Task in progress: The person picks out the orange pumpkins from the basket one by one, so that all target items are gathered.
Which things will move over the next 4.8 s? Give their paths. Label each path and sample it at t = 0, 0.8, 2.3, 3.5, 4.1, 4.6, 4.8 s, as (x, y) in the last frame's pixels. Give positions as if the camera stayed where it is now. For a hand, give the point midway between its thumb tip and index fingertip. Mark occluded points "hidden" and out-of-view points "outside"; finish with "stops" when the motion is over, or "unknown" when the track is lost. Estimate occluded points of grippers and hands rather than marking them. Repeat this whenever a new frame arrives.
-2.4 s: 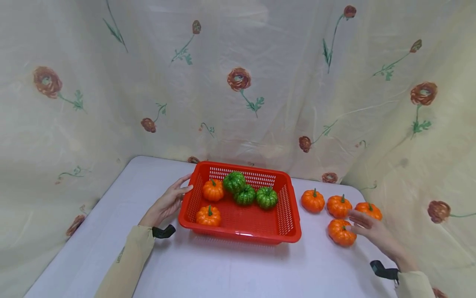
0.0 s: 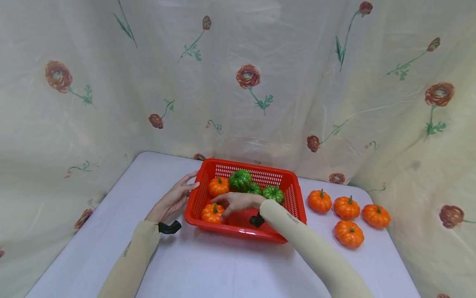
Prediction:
orange pumpkin: (213, 214) (216, 214) (277, 212) (378, 226) (383, 235) (376, 239) (376, 238)
right hand: (222, 207) (225, 209) (283, 205) (380, 221) (385, 229) (379, 232) (378, 231)

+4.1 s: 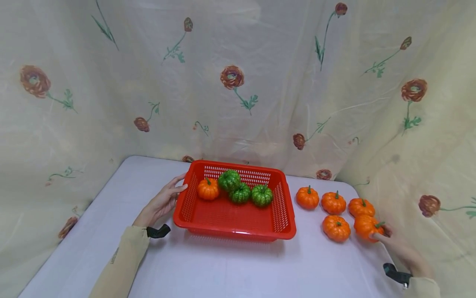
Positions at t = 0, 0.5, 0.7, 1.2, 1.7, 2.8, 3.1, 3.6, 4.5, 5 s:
green pumpkin: (229, 180) (229, 180) (229, 180) (229, 180) (229, 180) (229, 180) (229, 180) (231, 180) (239, 179) (241, 179)
right hand: (370, 221) (365, 225) (364, 224) (363, 217) (350, 201) (241, 190) (225, 193) (220, 189) (217, 186) (216, 186)

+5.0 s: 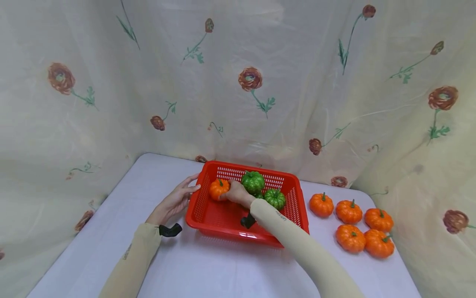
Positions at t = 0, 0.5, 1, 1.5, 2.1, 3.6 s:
orange pumpkin: (219, 190) (219, 189) (223, 188) (243, 196) (296, 205) hidden
right hand: (228, 188) (228, 186) (232, 183) (253, 190) (305, 200) unknown

